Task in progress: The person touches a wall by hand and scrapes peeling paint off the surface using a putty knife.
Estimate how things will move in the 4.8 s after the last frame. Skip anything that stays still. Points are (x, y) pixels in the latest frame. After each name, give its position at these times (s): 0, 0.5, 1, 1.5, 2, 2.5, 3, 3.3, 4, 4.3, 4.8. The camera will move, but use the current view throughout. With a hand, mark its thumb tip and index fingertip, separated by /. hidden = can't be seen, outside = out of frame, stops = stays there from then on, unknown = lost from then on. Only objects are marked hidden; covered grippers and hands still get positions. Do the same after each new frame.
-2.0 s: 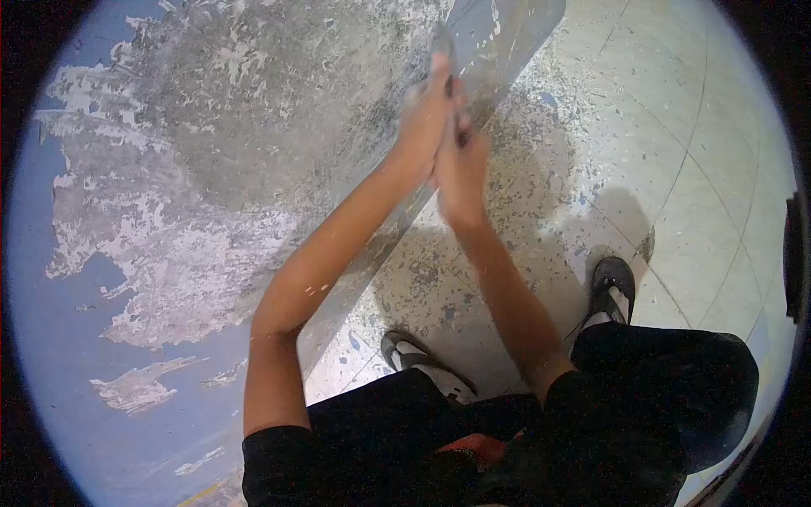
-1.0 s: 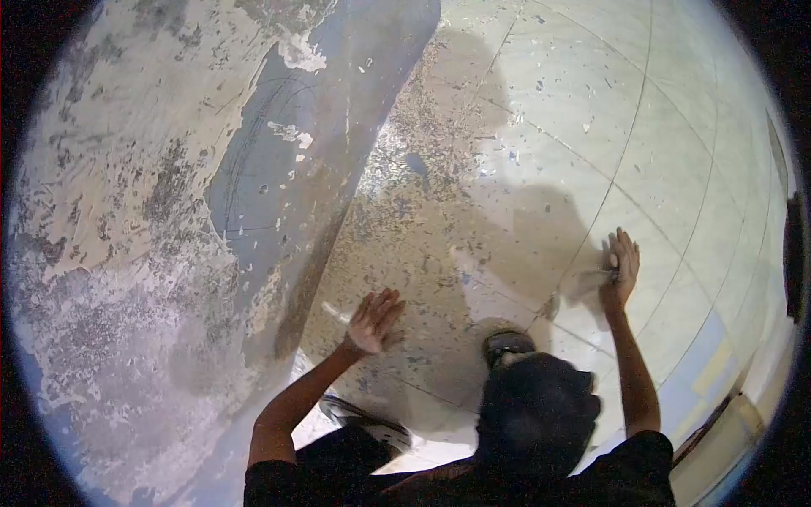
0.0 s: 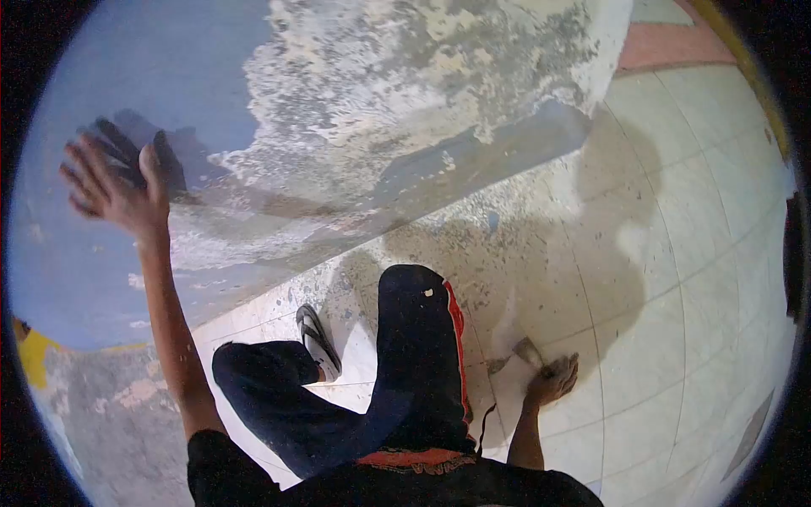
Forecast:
metal putty knife with black handle: (536, 361) (537, 364) (538, 365) (544, 358) (541, 360) (310, 288) (189, 274) (190, 280) (186, 276) (187, 286) (191, 284)
left hand: (148, 138)/(96, 125) (163, 147)/(119, 127) unknown
right hand: (558, 363)/(567, 358) (558, 364)/(568, 360) (556, 367)/(565, 363) (547, 363)/(568, 357) (530, 359)/(531, 357) (310, 308)/(321, 309) (192, 293)/(202, 286) (189, 295)/(202, 287) (188, 298)/(204, 295) (189, 305)/(205, 303) (203, 295)/(215, 304)

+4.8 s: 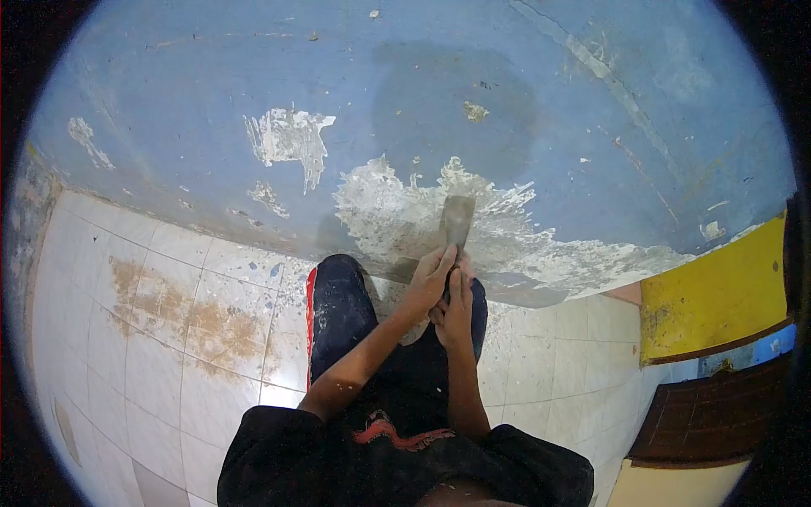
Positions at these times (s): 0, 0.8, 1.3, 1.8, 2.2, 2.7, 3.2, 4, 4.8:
metal putty knife with black handle: (452, 250) (448, 243) (440, 250) (434, 259) (420, 210) (438, 194) (429, 223) (429, 245) (445, 239)
left hand: (454, 247)/(464, 259) (450, 234)/(462, 258) (443, 247)/(450, 271) (434, 257)/(445, 271) (423, 208)/(434, 232) (443, 194)/(450, 214) (435, 223)/(437, 240) (433, 236)/(437, 252) (447, 239)/(452, 254)
right hand: (464, 272)/(445, 280) (453, 270)/(443, 266) (442, 277)/(440, 265) (437, 279)/(431, 270) (426, 236)/(408, 251) (431, 227)/(424, 216) (430, 246)/(427, 236) (439, 257)/(429, 246) (442, 266)/(440, 249)

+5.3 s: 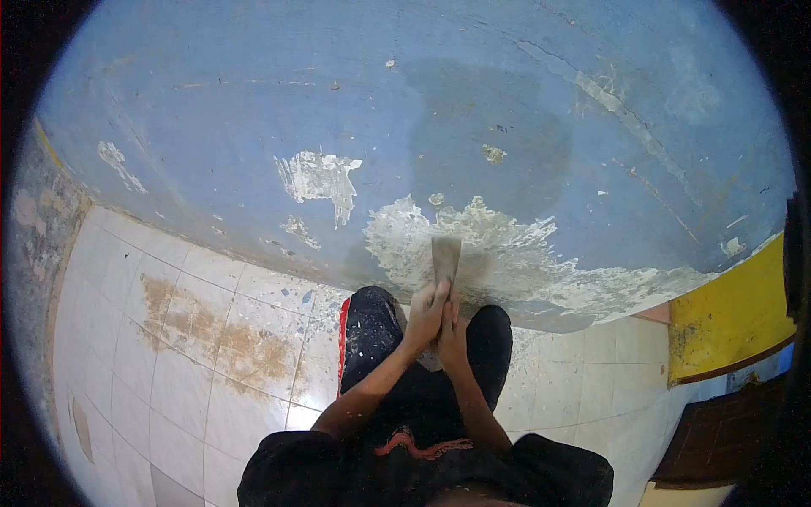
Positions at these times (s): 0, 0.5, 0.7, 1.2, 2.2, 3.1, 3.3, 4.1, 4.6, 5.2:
metal putty knife with black handle: (445, 284) (440, 289) (438, 259) (435, 362) (421, 256) (531, 394) (528, 437) (505, 457) (492, 467) (498, 468)
left hand: (446, 277)/(451, 293) (441, 283)/(446, 293) (438, 261)/(445, 274) (282, 362)/(288, 349) (349, 321)/(335, 302) (382, 355)/(381, 325) (295, 278)/(285, 269) (458, 346)/(448, 329) (434, 360)/(429, 353) (453, 350)/(460, 344)
right hand: (447, 300)/(443, 288) (441, 306)/(444, 286) (442, 281)/(433, 274) (439, 368)/(445, 380) (419, 280)/(412, 294) (529, 389)/(525, 391) (526, 427)/(524, 427) (501, 432)/(500, 431) (499, 437)/(501, 437) (498, 453)/(503, 454)

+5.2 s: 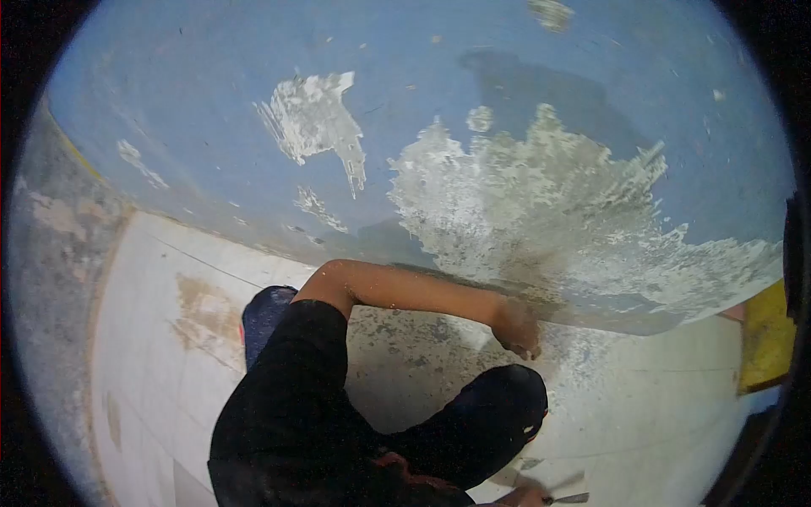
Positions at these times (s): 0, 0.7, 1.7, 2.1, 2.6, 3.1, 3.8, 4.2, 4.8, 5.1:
metal putty knife with black handle: (556, 501) (438, 205) (434, 232) (364, 182) (457, 224) (429, 213) (410, 208) (453, 201) (413, 188) (265, 152)
left hand: (520, 364)/(530, 355) (400, 182)/(473, 195) (407, 222)/(442, 256) (353, 187)/(391, 216) (438, 214)/(474, 231) (417, 203)/(460, 227) (398, 206)/(432, 232) (443, 195)/(465, 200) (395, 183)/(427, 197) (294, 169)/(318, 161)
right hand: (559, 484)/(566, 485) (447, 248)/(457, 236) (434, 265)/(449, 250) (376, 222)/(382, 254) (460, 258)/(459, 275) (445, 249)/(445, 280) (417, 249)/(417, 240) (471, 254)/(461, 244) (415, 231)/(412, 209) (271, 191)/(285, 185)

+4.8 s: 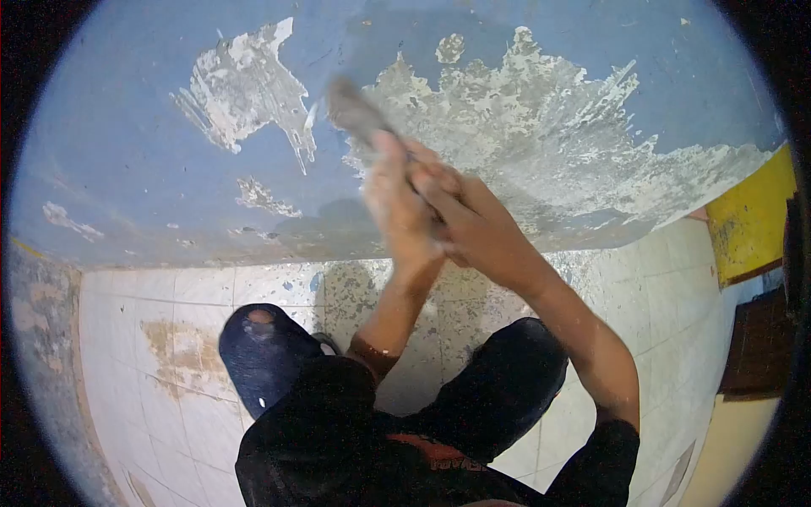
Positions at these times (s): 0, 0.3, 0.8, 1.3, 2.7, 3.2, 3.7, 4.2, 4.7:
metal putty knife with black handle: (387, 138) (194, 145) (436, 191) (325, 155) (363, 170) (367, 166) (287, 154) (429, 173) (383, 173)
left hand: (365, 136)/(402, 146) (233, 157)/(258, 140) (423, 180)/(465, 211) (320, 162)/(359, 174) (356, 178)/(393, 192) (358, 166)/(397, 179) (282, 161)/(318, 167) (400, 171)/(437, 164) (369, 164)/(421, 177)
right hand: (404, 186)/(389, 164) (215, 187)/(228, 177) (453, 217)/(455, 205) (357, 193)/(357, 205) (388, 213)/(391, 220) (390, 199)/(393, 206) (326, 198)/(342, 218) (448, 211)/(449, 236) (406, 207)/(418, 247)

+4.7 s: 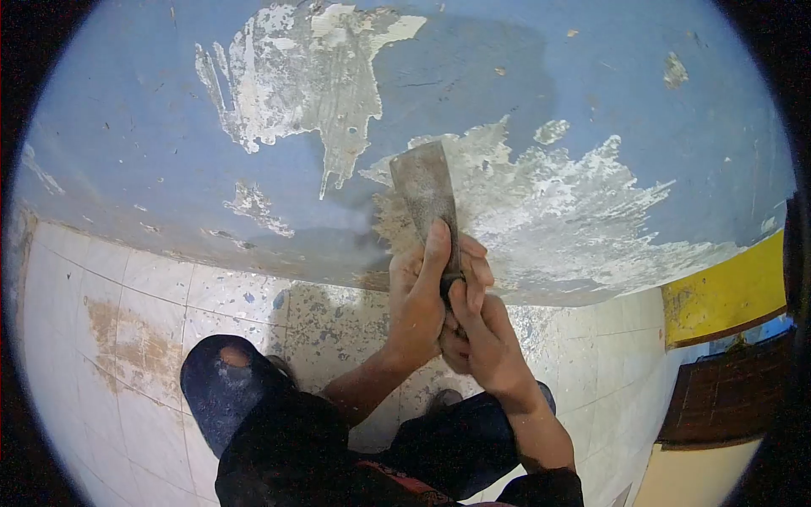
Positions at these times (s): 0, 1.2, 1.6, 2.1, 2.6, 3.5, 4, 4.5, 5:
metal putty knife with black handle: (440, 237) (439, 219) (421, 237) (258, 169) (437, 251) (399, 241) (429, 266) (386, 221) (429, 265)
left hand: (431, 225)/(478, 252) (428, 205)/(461, 237) (412, 229)/(448, 257) (245, 171)/(273, 160) (415, 247)/(472, 247) (377, 218)/(392, 227) (428, 234)/(462, 268) (381, 181)/(414, 221) (423, 241)/(470, 265)
right hand: (460, 282)/(459, 322) (454, 267)/(457, 294) (431, 287)/(427, 319) (325, 236)/(328, 227) (436, 298)/(433, 289) (404, 272)/(386, 256) (435, 316)/(419, 338) (401, 266)/(385, 277) (455, 294)/(429, 328)

